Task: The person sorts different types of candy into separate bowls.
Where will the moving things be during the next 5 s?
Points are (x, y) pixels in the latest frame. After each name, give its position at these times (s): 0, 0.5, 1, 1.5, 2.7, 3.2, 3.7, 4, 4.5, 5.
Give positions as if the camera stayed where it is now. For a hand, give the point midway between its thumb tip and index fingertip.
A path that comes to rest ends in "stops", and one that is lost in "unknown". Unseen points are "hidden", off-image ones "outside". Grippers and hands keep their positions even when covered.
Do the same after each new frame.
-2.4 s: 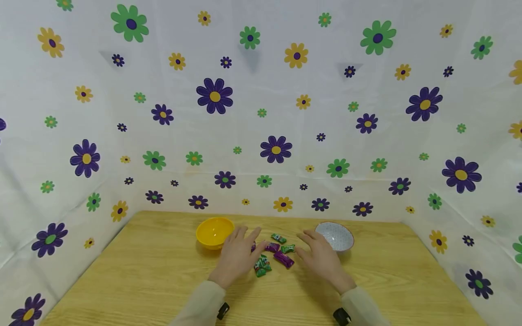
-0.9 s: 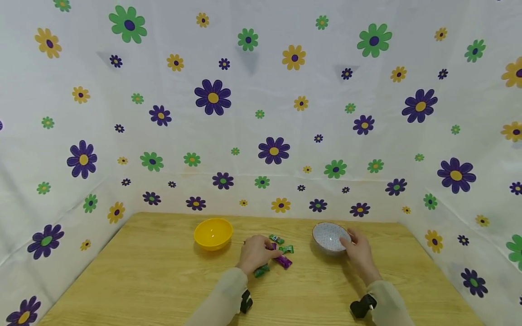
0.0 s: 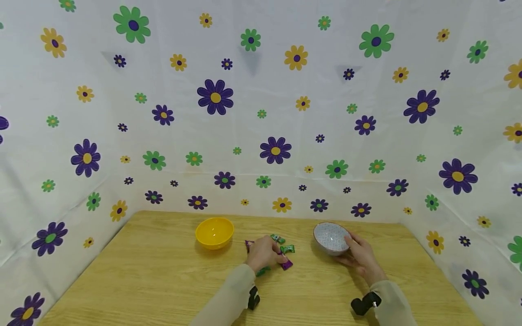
purple wrapped candy: (285, 263) (286, 263) (287, 264) (292, 255) (324, 238) (330, 245) stops
left hand: (275, 251) (276, 252) (276, 254) (281, 246) (308, 231) (304, 233) (285, 230) (270, 228) (262, 234) (261, 241)

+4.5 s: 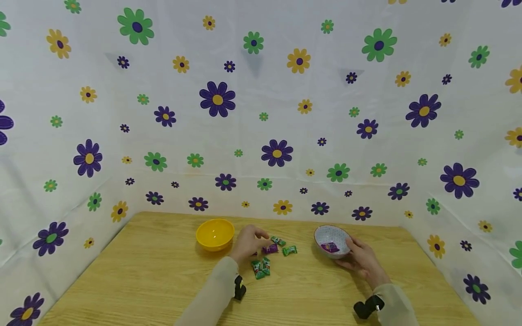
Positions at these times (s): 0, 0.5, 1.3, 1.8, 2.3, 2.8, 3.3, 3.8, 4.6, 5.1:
purple wrapped candy: (271, 249) (272, 250) (274, 243) (289, 238) (314, 239) (327, 243) stops
left hand: (262, 236) (261, 243) (263, 244) (278, 238) (301, 239) (316, 239) (307, 236) (295, 233) (271, 233) (254, 235)

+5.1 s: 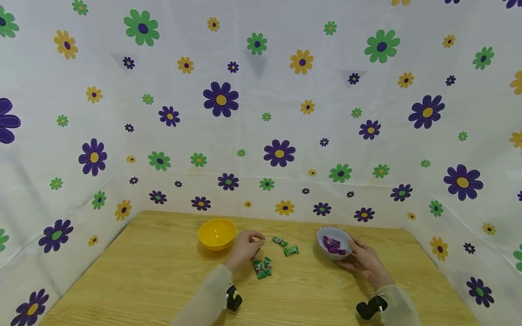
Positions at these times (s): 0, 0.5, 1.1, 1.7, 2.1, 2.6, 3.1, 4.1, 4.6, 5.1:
purple wrapped candy: (253, 251) (253, 251) (254, 252) (255, 253) (257, 254) (266, 251) (280, 247) (315, 243) (322, 243) (325, 244)
left hand: (256, 235) (249, 239) (248, 241) (250, 246) (252, 247) (260, 241) (274, 236) (305, 231) (311, 232) (314, 231)

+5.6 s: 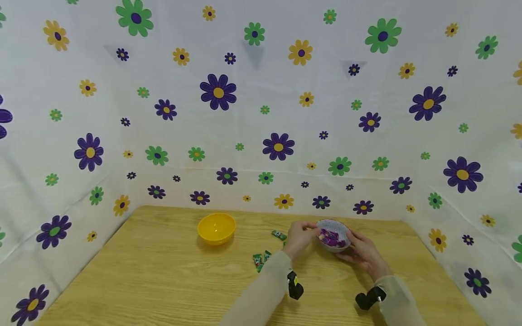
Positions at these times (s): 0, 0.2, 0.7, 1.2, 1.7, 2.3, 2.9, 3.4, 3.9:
left hand: (308, 225) (303, 223) (283, 219) (258, 222) (234, 220) (214, 217) (196, 216) stops
right hand: (335, 227) (334, 227) (334, 228) (334, 227) (335, 227) (336, 228) (338, 230) (339, 224) (314, 225)

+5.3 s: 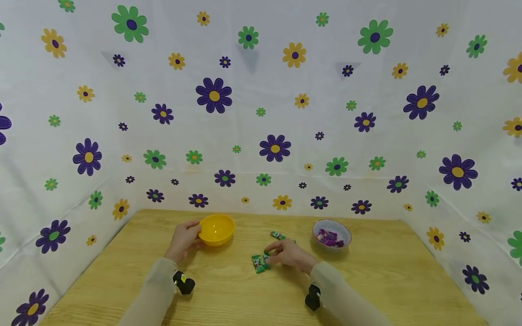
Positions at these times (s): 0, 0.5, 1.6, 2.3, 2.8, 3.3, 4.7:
green wrapped candy: (267, 260) (266, 260) (266, 264) (267, 257) (259, 246) (246, 237) (231, 229)
right hand: (258, 249) (255, 250) (258, 255) (262, 245) (255, 238) (243, 230) (230, 221)

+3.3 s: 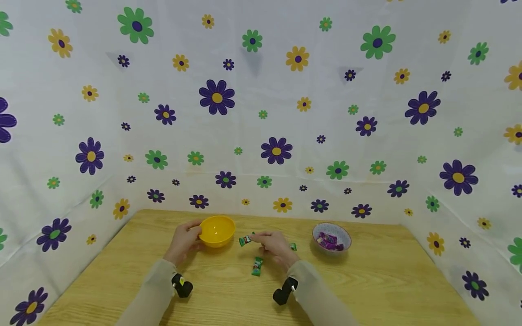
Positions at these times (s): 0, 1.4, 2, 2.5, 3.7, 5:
green wrapped candy: (246, 239) (231, 231) (217, 236) stops
right hand: (243, 232) (230, 222) (233, 224) (245, 237) (249, 255) (251, 248)

